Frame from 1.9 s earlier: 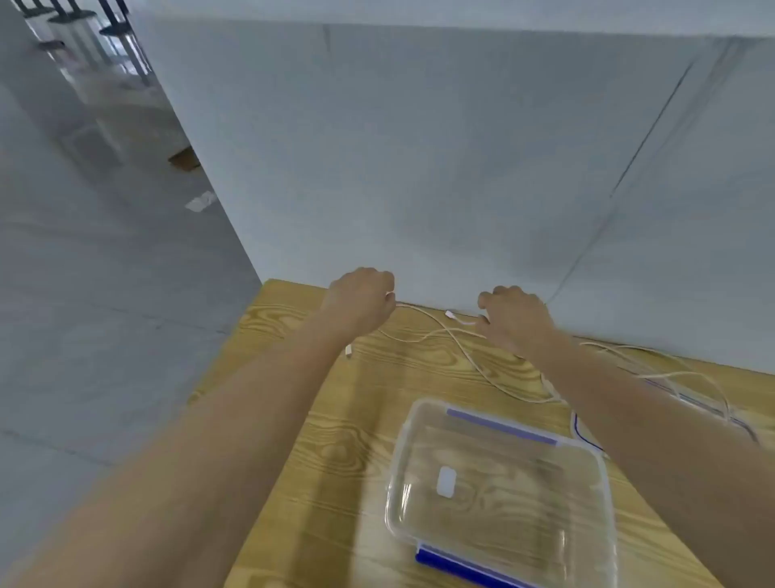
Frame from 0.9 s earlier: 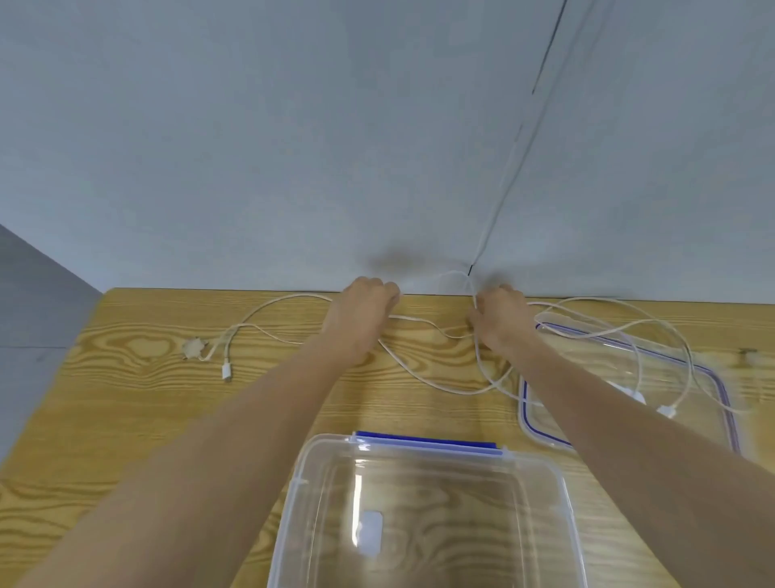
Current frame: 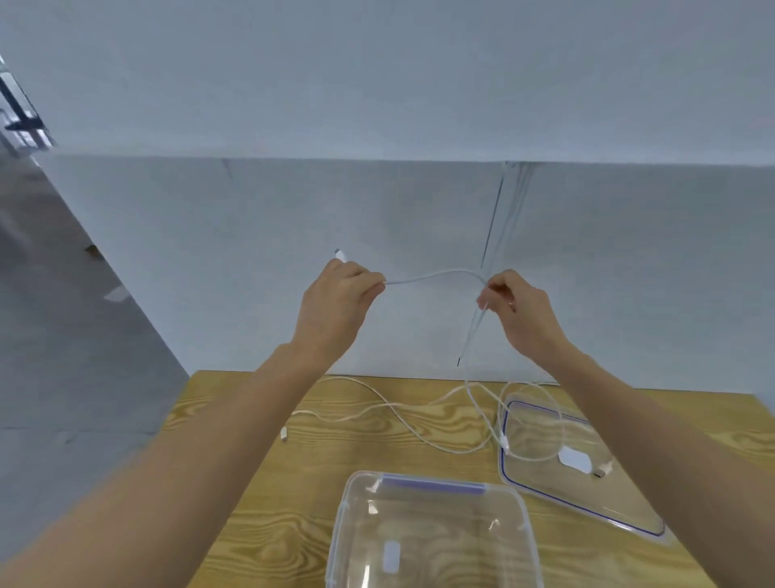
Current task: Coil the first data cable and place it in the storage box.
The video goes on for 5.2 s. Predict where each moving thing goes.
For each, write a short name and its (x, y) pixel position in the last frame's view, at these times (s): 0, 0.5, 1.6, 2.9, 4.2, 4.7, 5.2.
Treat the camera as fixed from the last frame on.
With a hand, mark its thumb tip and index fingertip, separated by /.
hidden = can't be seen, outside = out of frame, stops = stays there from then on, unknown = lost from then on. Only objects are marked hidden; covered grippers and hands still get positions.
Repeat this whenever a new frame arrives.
white data cable: (467, 364) (499, 382) (550, 318) (517, 304) (628, 439) (635, 315) (615, 321)
left hand: (377, 282)/(378, 281) (347, 205)/(361, 216) (476, 261)/(506, 272) (416, 290)/(433, 314) (613, 259)/(571, 268) (612, 470)/(623, 499) (376, 335)/(390, 359)
right hand: (489, 293)/(486, 297) (511, 197)/(505, 206) (559, 223)/(511, 220) (661, 223)/(635, 244) (599, 266)/(587, 300) (689, 195)/(693, 227) (708, 205)/(675, 239)

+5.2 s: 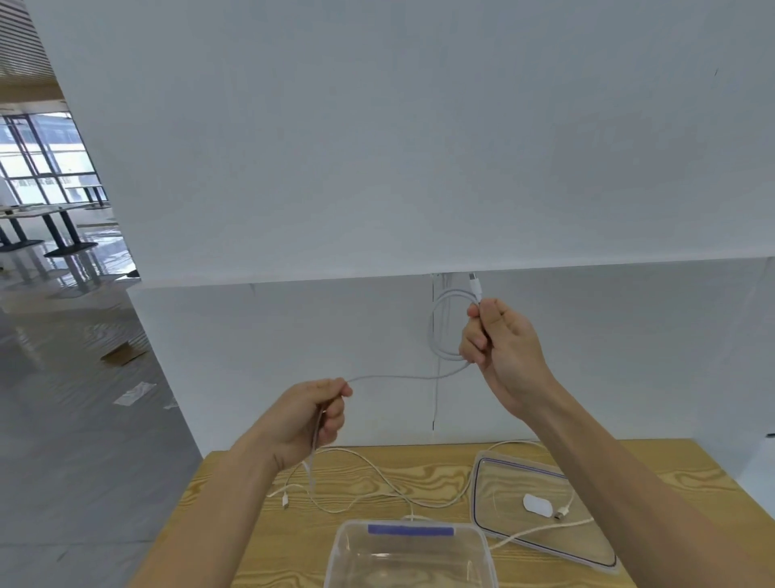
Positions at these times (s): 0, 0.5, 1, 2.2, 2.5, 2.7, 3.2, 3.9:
white data cable: (446, 358) (427, 335) (426, 317) (459, 352) (431, 370) (420, 382) (410, 392) (441, 402)
left hand: (343, 383)/(350, 396) (396, 324)/(413, 306) (444, 339)/(448, 346) (354, 445)/(363, 449) (311, 406)/(308, 406) (286, 371)/(287, 366) (315, 324)/(320, 327) (432, 392)/(442, 381)
right hand: (485, 302)/(469, 318) (460, 315)/(443, 333) (447, 314)/(427, 335) (492, 292)/(487, 308) (461, 325)/(455, 344) (451, 337)/(446, 356) (433, 350)/(430, 372) (434, 354)/(410, 376)

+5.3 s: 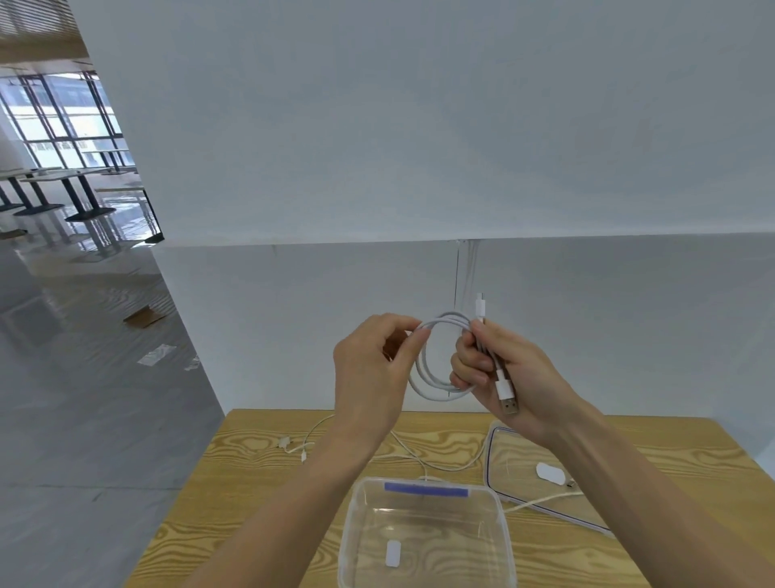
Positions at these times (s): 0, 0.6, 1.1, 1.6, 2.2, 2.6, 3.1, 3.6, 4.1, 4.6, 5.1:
white data cable: (442, 358) (447, 355) (445, 352) (451, 360) (442, 353) (427, 371) (434, 361) (424, 380) (448, 376) (462, 372) (430, 365)
left hand: (425, 325)/(425, 327) (369, 306)/(381, 294) (399, 333)/(415, 344) (455, 339)/(452, 297) (345, 270)/(361, 271) (383, 318)/(384, 320) (411, 312)/(429, 339) (397, 293)/(454, 286) (463, 358)/(452, 348) (465, 365)/(481, 369) (427, 327)/(416, 293)
right hand: (469, 322)/(469, 344) (478, 321)/(477, 342) (480, 311)/(480, 337) (475, 315)/(470, 339) (468, 320)/(465, 346) (446, 334)/(429, 369) (449, 313)/(435, 344) (433, 330)/(423, 362) (448, 320)/(428, 343) (431, 339)/(411, 357) (437, 318)/(422, 341)

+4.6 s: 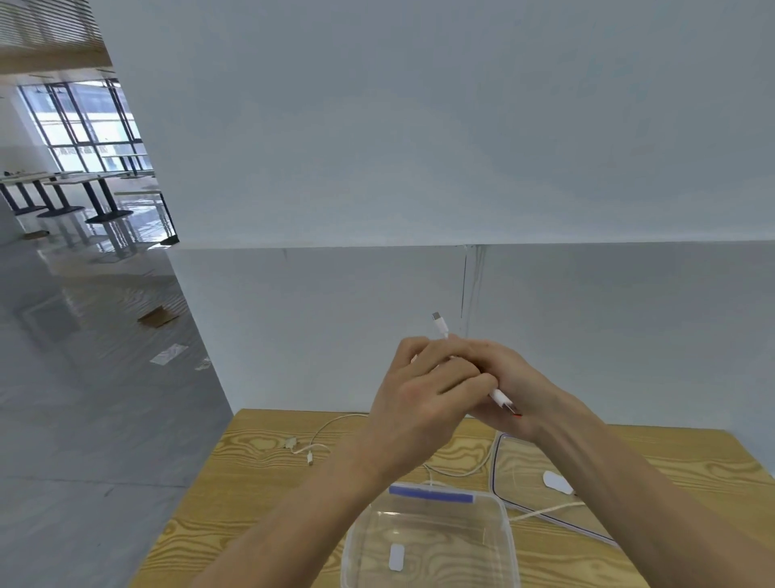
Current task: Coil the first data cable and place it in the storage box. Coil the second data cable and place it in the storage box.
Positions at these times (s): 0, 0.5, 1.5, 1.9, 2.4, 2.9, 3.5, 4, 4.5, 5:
white data cable: (466, 376) (433, 367) (420, 452) (437, 531) (442, 563) (460, 567) (462, 559) stops
left hand: (470, 369)/(485, 374) (432, 331)/(422, 297) (399, 431)/(401, 431) (423, 506)/(425, 505) (427, 533)/(435, 532) (452, 537)/(455, 544) (428, 480)/(428, 482) (348, 450)/(349, 437) (297, 410)/(298, 403) (310, 435)/(307, 439)
right hand: (437, 343)/(416, 360) (443, 322)/(427, 345) (435, 435)/(431, 429) (459, 531)/(446, 529) (464, 556)/(461, 554) (480, 563)/(478, 564) (452, 487)/(451, 483) (404, 453)/(405, 443) (401, 432)/(406, 427) (398, 437)/(407, 435)

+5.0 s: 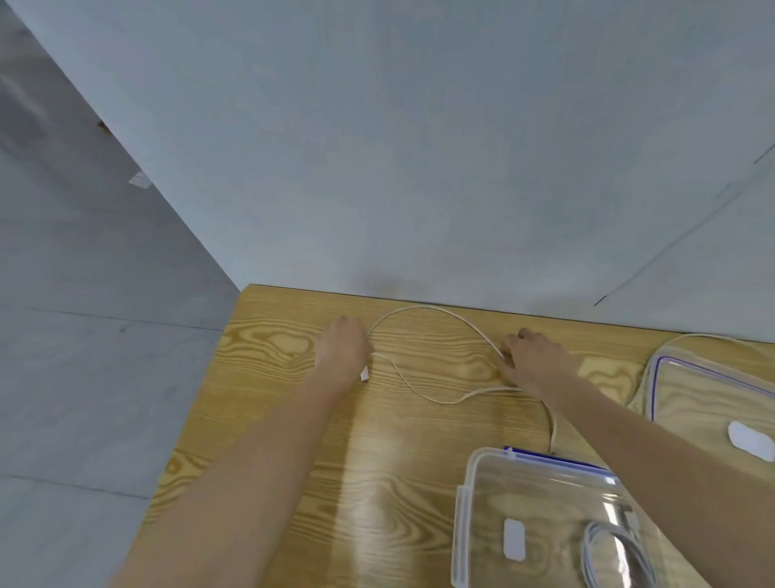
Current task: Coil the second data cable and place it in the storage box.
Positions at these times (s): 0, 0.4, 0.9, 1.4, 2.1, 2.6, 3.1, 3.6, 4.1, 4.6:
off-white data cable: (496, 349) (509, 341) (540, 268) outside hidden hidden hidden hidden hidden hidden
left hand: (360, 339)/(357, 344) (355, 322)/(361, 326) (371, 273)/(372, 278) (553, 301)/(567, 300) unknown
right hand: (499, 352)/(508, 347) (524, 346)/(524, 350) (570, 315)/(558, 314) outside unknown

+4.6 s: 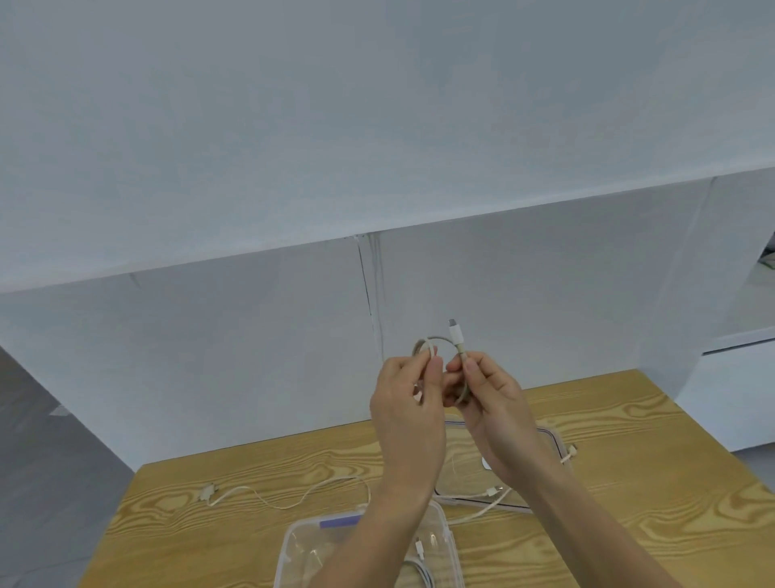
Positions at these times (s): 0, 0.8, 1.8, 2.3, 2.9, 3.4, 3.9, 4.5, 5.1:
off-white data cable: (442, 370) (430, 360) (443, 361) (409, 371) (391, 400) (392, 371) (387, 365) (347, 375) (299, 415)
left hand: (435, 354)/(446, 353) (441, 351)/(452, 362) (366, 379)/(382, 377) (377, 347)/(389, 346) (381, 370)/(381, 379) (409, 453)/(406, 453) (300, 472)/(307, 491) (180, 420)/(184, 420) (207, 351)/(211, 348)
right hand: (465, 362)/(444, 372) (447, 362)/(424, 386) (485, 321)/(473, 341) (435, 354)/(419, 376) (392, 385)/(372, 406) (430, 347)/(417, 365) (420, 337)/(413, 354) (382, 342)/(374, 360) (341, 375)/(334, 396)

